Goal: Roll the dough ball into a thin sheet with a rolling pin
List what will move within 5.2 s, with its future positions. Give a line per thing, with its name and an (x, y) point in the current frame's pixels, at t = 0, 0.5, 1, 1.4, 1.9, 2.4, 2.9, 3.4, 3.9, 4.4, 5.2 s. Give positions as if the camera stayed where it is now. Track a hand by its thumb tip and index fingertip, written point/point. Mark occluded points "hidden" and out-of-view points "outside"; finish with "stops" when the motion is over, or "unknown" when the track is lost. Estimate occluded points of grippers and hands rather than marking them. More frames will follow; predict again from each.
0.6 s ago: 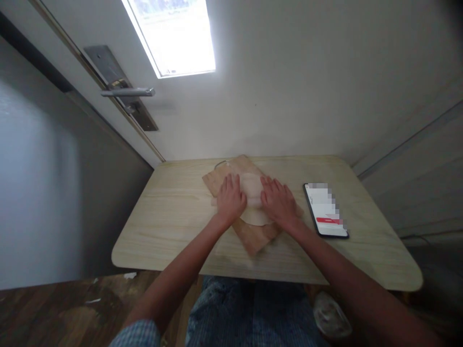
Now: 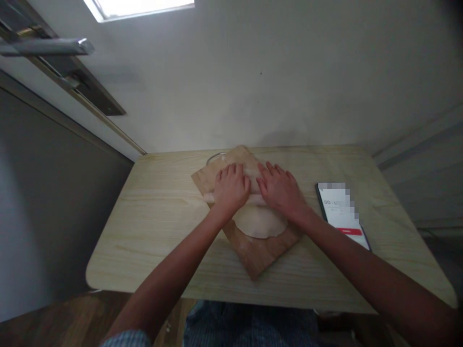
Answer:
wooden rolling pin: (255, 200) (251, 194) (255, 215) (258, 224) (256, 210) (253, 188) (255, 215) (252, 184) (254, 193) (255, 210) (259, 181)
left hand: (246, 177)/(243, 168) (245, 167)/(240, 164) (250, 202)/(244, 183) (252, 231)/(242, 206) (253, 194)/(246, 177) (254, 159)/(247, 160) (253, 212)/(246, 190) (260, 157)/(251, 164) (252, 174)/(247, 174) (241, 204)/(235, 186) (259, 145)/(253, 151)
right hand: (260, 180)/(260, 165) (259, 170)/(262, 164) (262, 203)/(259, 189) (262, 230)/(258, 209) (258, 195)/(256, 180) (257, 163)/(259, 159) (256, 214)/(252, 195) (259, 165)/(256, 160) (255, 181)/(253, 175) (258, 217)/(256, 197) (268, 162)/(269, 166)

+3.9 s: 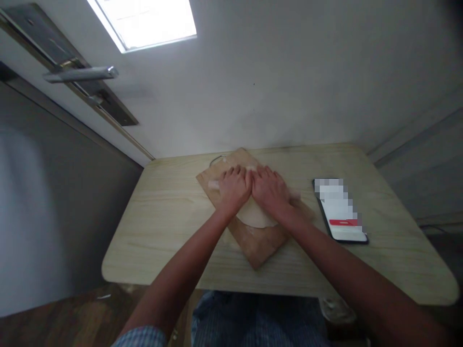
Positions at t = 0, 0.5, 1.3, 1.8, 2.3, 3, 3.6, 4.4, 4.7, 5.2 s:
wooden rolling pin: (254, 191) (254, 205) (258, 180) (255, 189) (255, 209) (288, 179) (285, 191) (261, 199) (262, 201) (260, 190)
flat sheet of dough: (255, 199) (254, 199) (255, 201) (254, 197) (255, 198) (254, 196) (248, 211) (253, 220) stops
left hand: (251, 173)/(247, 173) (241, 200)/(236, 184) (257, 147)/(252, 153) (248, 171)/(244, 166) (222, 209)/(220, 191) (234, 179)/(233, 182) (226, 208)/(228, 206) (244, 189)/(242, 183) (246, 189)/(239, 177) (250, 160)/(244, 164)
right hand: (254, 179)/(252, 175) (257, 211)/(255, 194) (266, 161)/(267, 166) (257, 183)/(261, 175) (262, 218)/(251, 204) (302, 197)/(295, 191) (301, 210)/(292, 201) (275, 197)/(269, 195) (264, 198)/(266, 183) (262, 170)/(265, 159)

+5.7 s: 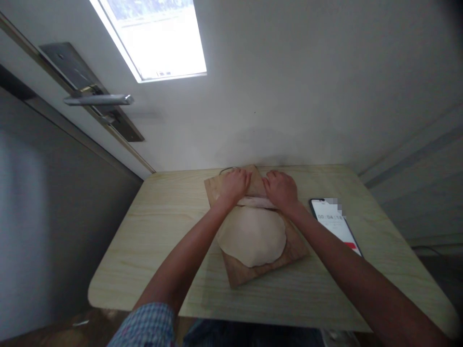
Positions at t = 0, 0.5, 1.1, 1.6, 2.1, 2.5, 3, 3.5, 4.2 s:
wooden rolling pin: (259, 202) (260, 221) (259, 210) (258, 199) (257, 214) (256, 223) (257, 208) (257, 198) (255, 223)
left hand: (250, 174)/(245, 179) (243, 213)/(238, 198) (248, 188)/(242, 185) (249, 170)/(244, 175) (242, 203)/(238, 197) (238, 219)/(231, 204) (245, 188)/(239, 178) (247, 175)/(239, 176) (236, 226)/(231, 212)
right hand: (264, 179)/(267, 181) (266, 218)/(263, 203) (264, 195)/(262, 183) (263, 180)/(264, 176) (258, 210)/(258, 201) (252, 230)/(252, 211) (254, 195)/(252, 185) (254, 182)/(256, 173) (247, 234)/(245, 215)

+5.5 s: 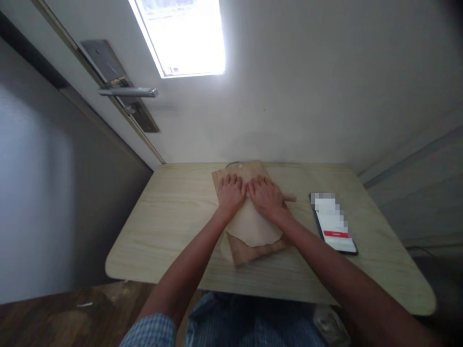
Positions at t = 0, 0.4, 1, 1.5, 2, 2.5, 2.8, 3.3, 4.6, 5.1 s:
wooden rolling pin: (256, 194) (257, 213) (258, 226) (256, 215) (257, 214) (257, 218) (257, 215) (257, 204) (256, 217) (255, 201)
left hand: (246, 184)/(242, 180) (243, 220)/(238, 207) (240, 209)/(240, 196) (246, 195)/(243, 187) (244, 193)/(241, 188) (240, 204)/(238, 191) (243, 199)/(241, 187) (247, 181)/(241, 179) (243, 207)/(241, 193) (253, 179)/(248, 169)
right hand: (251, 185)/(253, 180) (254, 224)/(251, 211) (255, 214)/(256, 199) (255, 199)/(254, 188) (256, 204)/(256, 198) (258, 208)/(259, 193) (257, 203)/(256, 187) (258, 186)/(260, 177) (253, 215)/(252, 201) (258, 185)/(256, 178)

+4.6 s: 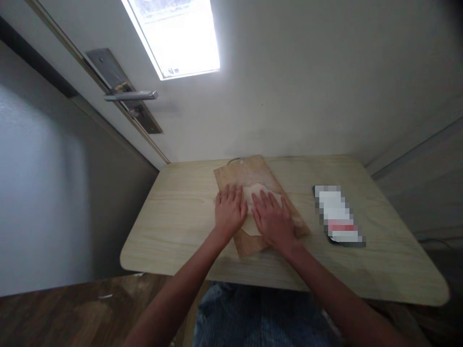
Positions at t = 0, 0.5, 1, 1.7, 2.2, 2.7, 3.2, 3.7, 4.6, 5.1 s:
wooden rolling pin: (258, 211) (257, 195) (258, 205) (259, 200) (259, 187) (257, 205) (256, 190) (255, 205) (257, 196) (257, 187)
left hand: (245, 201)/(242, 188) (253, 174)/(249, 165) (247, 190)/(245, 185) (250, 186)/(247, 178) (257, 164)/(249, 166) (245, 203)/(241, 191) (252, 172)/(246, 165) (247, 204)/(244, 192) (250, 184)/(248, 177) (247, 173)/(245, 166)
right hand: (254, 209)/(253, 195) (259, 180)/(257, 173) (256, 195)/(256, 188) (255, 191)/(255, 180) (261, 169)/(265, 169) (253, 208)/(253, 196) (256, 175)/(257, 166) (254, 207)/(256, 194) (257, 186)/(258, 178) (259, 176)/(259, 167)

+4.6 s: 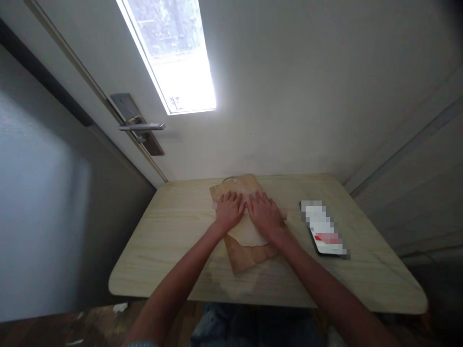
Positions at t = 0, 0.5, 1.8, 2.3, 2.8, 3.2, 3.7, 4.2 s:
wooden rolling pin: (250, 211) (250, 203) (249, 211) (249, 205) (247, 198) (247, 196) (248, 206) (249, 207)
left hand: (244, 200)/(242, 193) (240, 190)/(239, 184) (243, 210)/(236, 199) (242, 195)/(239, 186) (241, 181)/(238, 184) (240, 177)/(237, 181) (243, 202)/(238, 193) (241, 205)/(237, 193)
right hand: (250, 202)/(251, 194) (251, 192)/(251, 184) (251, 207)/(248, 198) (248, 194)/(246, 187) (247, 184)/(246, 179) (246, 179)/(246, 180) (247, 202)/(247, 196) (246, 203)/(248, 196)

